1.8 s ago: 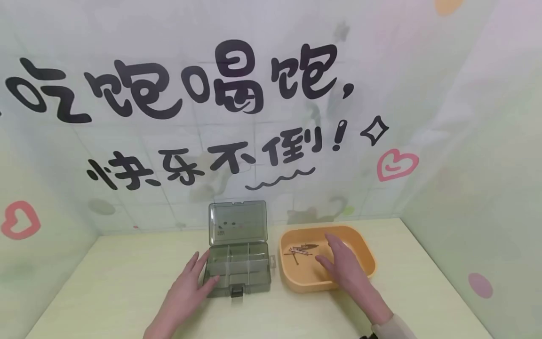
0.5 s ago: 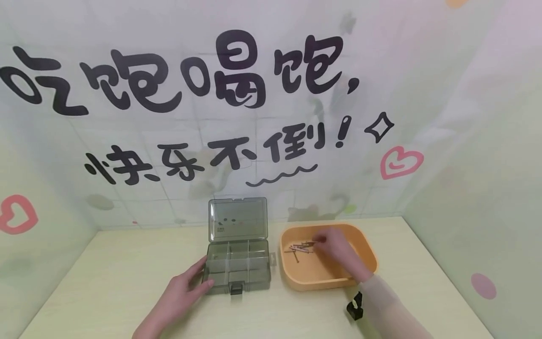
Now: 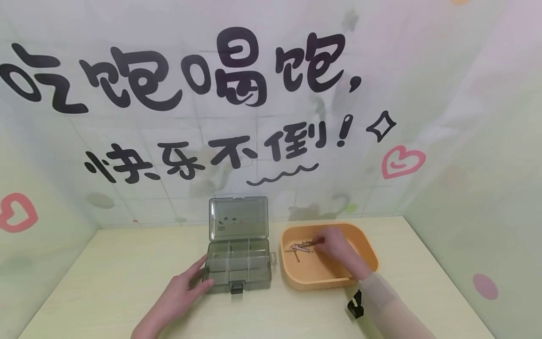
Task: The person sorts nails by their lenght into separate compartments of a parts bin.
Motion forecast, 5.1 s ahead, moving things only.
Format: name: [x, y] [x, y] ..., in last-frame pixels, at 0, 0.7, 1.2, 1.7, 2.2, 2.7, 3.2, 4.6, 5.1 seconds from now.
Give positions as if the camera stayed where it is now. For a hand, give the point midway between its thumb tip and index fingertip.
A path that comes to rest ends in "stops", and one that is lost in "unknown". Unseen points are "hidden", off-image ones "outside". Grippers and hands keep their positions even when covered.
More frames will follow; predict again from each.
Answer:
thin metal nail: hidden hidden hidden hidden hidden hidden [282, 250] [264, 254] [256, 274]
right hand: [307, 245] [305, 246] [307, 248] [305, 247] [304, 245] [297, 246] [279, 252] [259, 255] [271, 251]

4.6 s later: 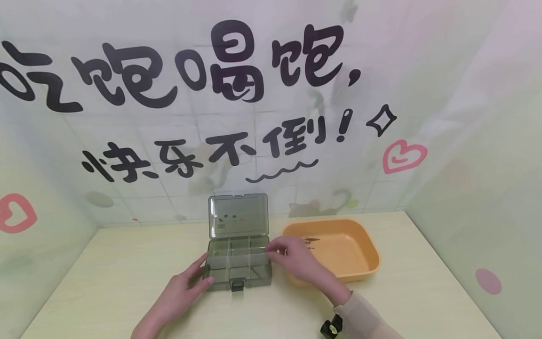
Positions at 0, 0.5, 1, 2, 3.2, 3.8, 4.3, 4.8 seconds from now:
thin metal nail: [264, 251] [256, 272] stops
right hand: [259, 253] [271, 249] [289, 244] [299, 244] stops

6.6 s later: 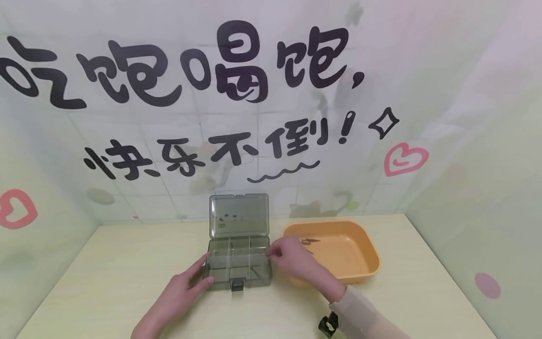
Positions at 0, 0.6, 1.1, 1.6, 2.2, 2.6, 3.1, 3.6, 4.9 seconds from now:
thin metal nail: [267, 253] [260, 254] [258, 271] stops
right hand: [261, 257] [258, 257] [256, 255] [270, 243] [290, 235] [301, 235] [301, 245] [298, 249] [297, 249]

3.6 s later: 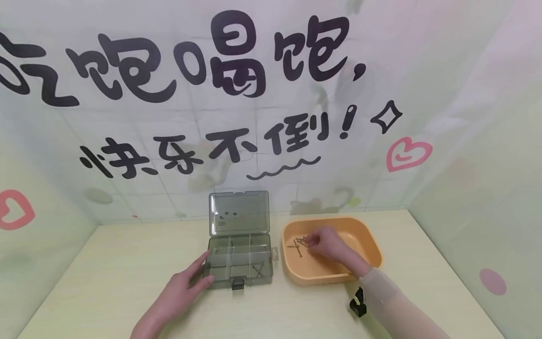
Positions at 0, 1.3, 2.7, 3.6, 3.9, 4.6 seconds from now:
thin metal nail: hidden [302, 240] [286, 243] [262, 249] [258, 254] [256, 268]
right hand: [299, 247] [298, 247] [282, 247] [259, 255] [256, 259] [264, 246]

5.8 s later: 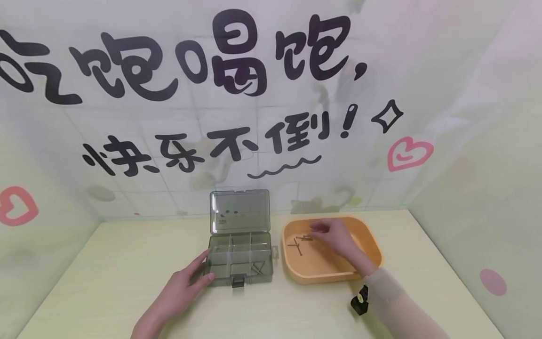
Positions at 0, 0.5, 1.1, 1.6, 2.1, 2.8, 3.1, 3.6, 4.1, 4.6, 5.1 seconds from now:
thin metal nail: hidden hidden hidden hidden [302, 243] [304, 241] [305, 241] [305, 239] [298, 240] [278, 244] [267, 246]
right hand: [303, 231] [298, 237] [299, 237] [298, 240] [298, 244] [299, 244] [300, 245] [301, 245] [294, 243] [276, 247] [266, 249]

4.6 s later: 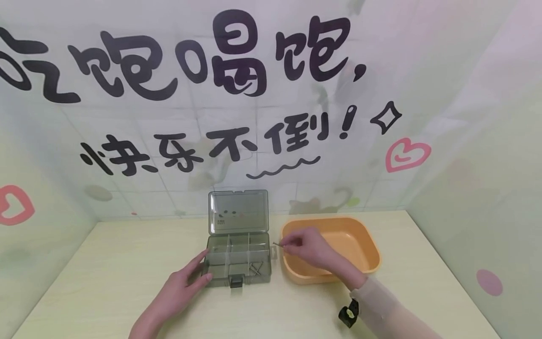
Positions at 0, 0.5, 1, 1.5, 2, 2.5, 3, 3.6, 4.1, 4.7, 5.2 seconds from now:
thin metal nail: [277, 244] [265, 246] [258, 250] [254, 271] stops
right hand: [275, 248] [264, 250] [255, 253] [257, 250] [273, 241] [283, 238] [290, 246] [290, 251] [294, 250] [298, 244] [296, 240]

